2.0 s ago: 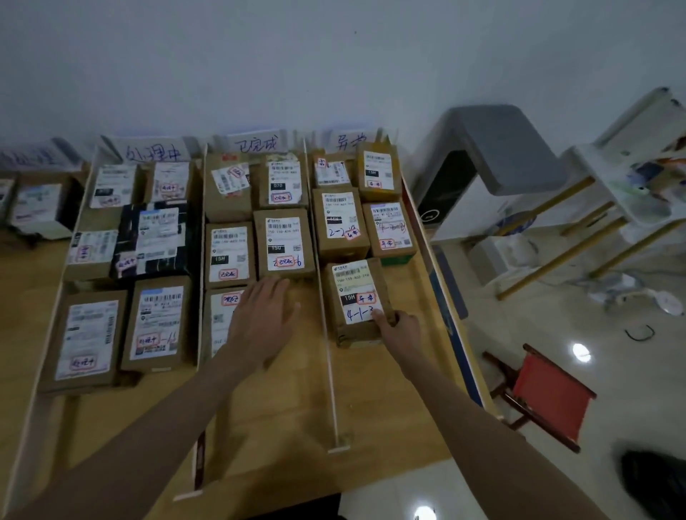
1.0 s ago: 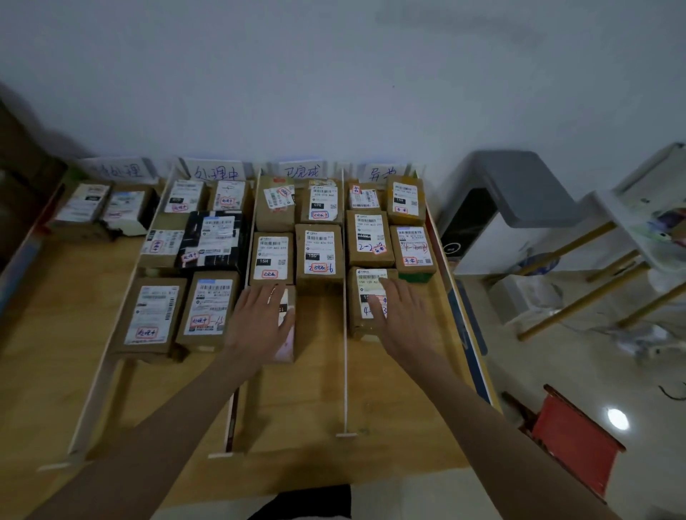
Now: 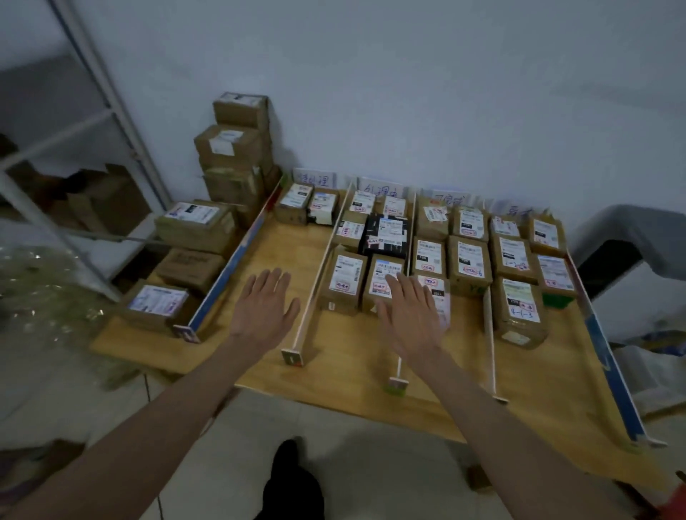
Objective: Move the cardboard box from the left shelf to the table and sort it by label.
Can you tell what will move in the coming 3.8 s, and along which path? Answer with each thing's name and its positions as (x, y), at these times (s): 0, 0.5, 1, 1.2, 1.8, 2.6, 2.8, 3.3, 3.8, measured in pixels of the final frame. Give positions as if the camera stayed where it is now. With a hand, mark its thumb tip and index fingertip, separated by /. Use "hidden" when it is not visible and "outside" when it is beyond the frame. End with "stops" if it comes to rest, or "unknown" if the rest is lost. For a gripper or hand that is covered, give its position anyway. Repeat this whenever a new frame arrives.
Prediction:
taped cardboard box marked with a blue 8: (196, 225) (196, 225) (196, 225) (196, 225) (197, 222) (190, 222) (184, 225) (185, 238) (256, 231)
left hand: (297, 295)/(287, 270) (176, 267)/(171, 251) (140, 242)/(137, 229) (148, 222)/(145, 212) (174, 214)/(171, 214) (173, 206)/(174, 209) (165, 208)/(167, 212) (165, 223)/(165, 230) (243, 215)/(242, 221)
right hand: (380, 296)/(391, 274) (262, 264)/(275, 249) (211, 240)/(229, 228) (209, 223)/(226, 214) (202, 213)/(218, 222) (200, 192)/(202, 191) (192, 190)/(197, 187) (230, 223)/(242, 213) (299, 227)/(310, 216)

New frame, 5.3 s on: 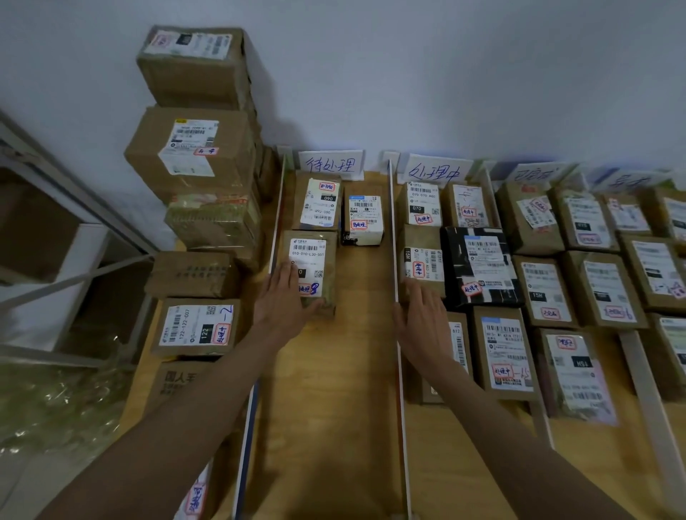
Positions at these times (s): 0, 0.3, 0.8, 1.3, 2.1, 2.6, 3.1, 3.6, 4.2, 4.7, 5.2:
cardboard box with blue-and-white label marked 1: (198, 491) (198, 491) (198, 491) (179, 474) (131, 481) (113, 485) (120, 438) (285, 448) (378, 367) (376, 322) (366, 281)
left hand: (322, 296)/(291, 261) (289, 316)/(260, 279) (141, 433)/(113, 396) (121, 512)/(104, 473) (100, 507)/(86, 479) (69, 514)/(65, 488) (13, 465)/(54, 416) (186, 447)/(198, 398) (299, 368)/(288, 347) (311, 335)/(295, 323) (315, 299)/(304, 279)
right hand: (398, 304)/(404, 282) (371, 309)/(381, 279) (264, 399)/(276, 361) (186, 501)/(199, 463) outside/(144, 515) outside/(122, 505) (110, 487)/(127, 482) (283, 507)/(296, 494) (399, 394)/(400, 400) (397, 336)/(397, 343) (380, 289)/(383, 296)

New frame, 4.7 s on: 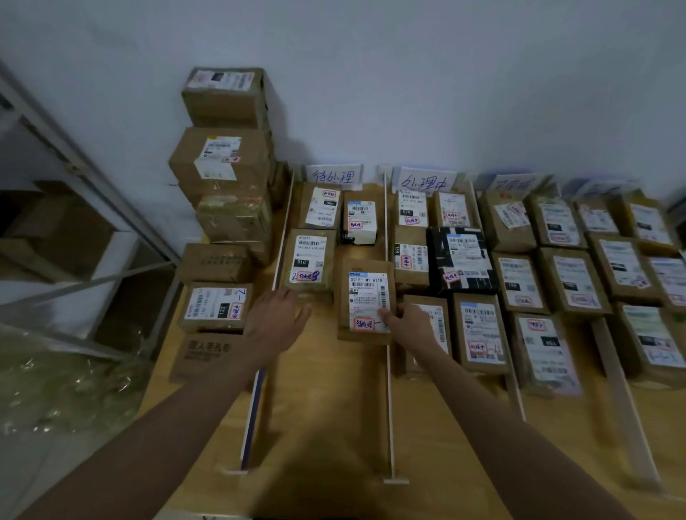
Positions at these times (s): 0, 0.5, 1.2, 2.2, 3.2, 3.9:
cardboard box with blue-and-white label marked 1: (366, 300) (359, 269) (356, 264) stops
cardboard box with large printed Chinese text: (209, 358) (209, 358) (209, 358) (209, 358) (194, 380) (180, 373)
left hand: (310, 304)/(298, 298) (315, 281)/(306, 266) (313, 288)/(306, 272) (252, 322)/(245, 303) (160, 411)/(168, 387) (142, 368)/(138, 374)
right hand: (381, 307)/(382, 315) (370, 274)/(373, 282) (360, 284)/(369, 260) (363, 303)/(372, 279) (213, 383)/(220, 364) (201, 382)/(210, 381)

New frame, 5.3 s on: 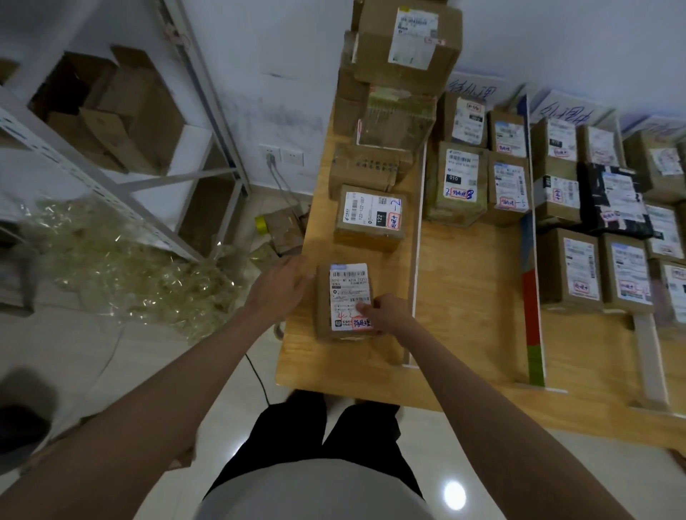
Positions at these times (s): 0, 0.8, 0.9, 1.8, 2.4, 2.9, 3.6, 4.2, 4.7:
cardboard box with large printed Chinese text: (346, 301) (512, 291) (538, 305) (548, 292) (510, 249) (516, 245) (510, 244) stops
left hand: (307, 271)/(306, 258) (449, 260)/(431, 247) (471, 273)/(451, 258) (497, 286)/(476, 268) (477, 237)/(464, 230) (475, 245)/(457, 238) (462, 259)/(445, 241) (389, 200)/(370, 182) (371, 22)/(347, 15)
right hand: (357, 304)/(366, 315) (538, 302)/(529, 315) (562, 318)/(552, 328) (578, 296)/(568, 306) (530, 252)/(529, 260) (531, 257)/(541, 245) (549, 267)/(557, 246) (495, 207)/(505, 185) (468, 45)/(473, 55)

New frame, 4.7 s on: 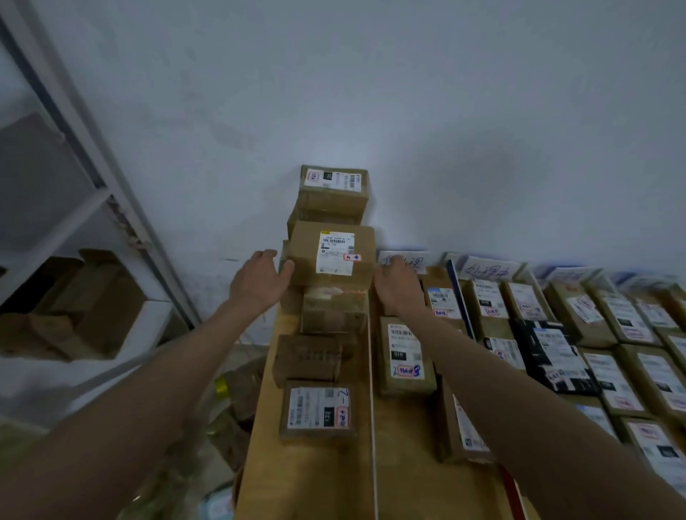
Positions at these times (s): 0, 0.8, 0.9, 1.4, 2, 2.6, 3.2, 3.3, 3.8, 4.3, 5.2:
large cardboard box with yellow-cornered label: (331, 255) (338, 281) (344, 298) (435, 364) outside outside outside outside outside outside outside
left hand: (292, 259)/(274, 249) (301, 257)/(294, 258) (310, 270)/(304, 267) (396, 322)/(389, 338) outside outside outside outside outside outside outside
right hand: (378, 265)/(386, 266) (371, 287)/(390, 288) (380, 290)/(406, 285) (470, 378)/(484, 381) outside outside outside outside outside outside outside

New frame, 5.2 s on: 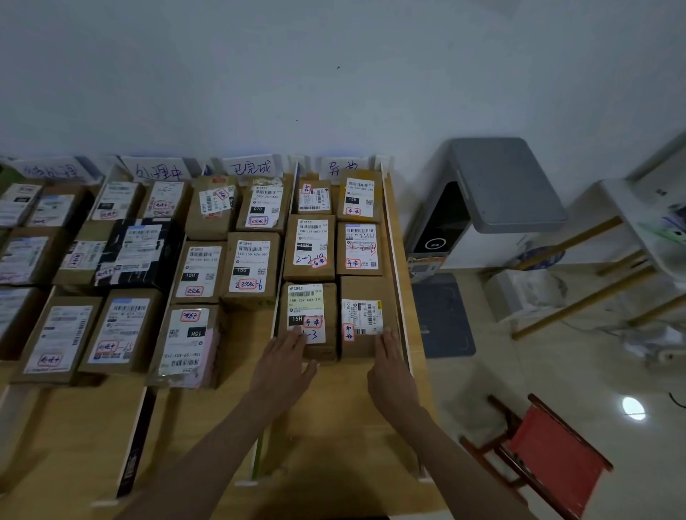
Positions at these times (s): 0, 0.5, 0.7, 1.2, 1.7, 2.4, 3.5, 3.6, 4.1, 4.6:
large cardboard box with yellow-cornered label: (368, 316) (361, 329) (361, 329) (361, 329) hidden hidden hidden hidden hidden hidden
left hand: (316, 357)/(305, 327) (295, 323)/(287, 308) (225, 306)/(215, 287) outside outside outside outside outside outside outside
right hand: (379, 363)/(384, 326) (368, 311)/(370, 302) (316, 281)/(327, 271) outside/(6, 328) outside outside outside outside outside outside

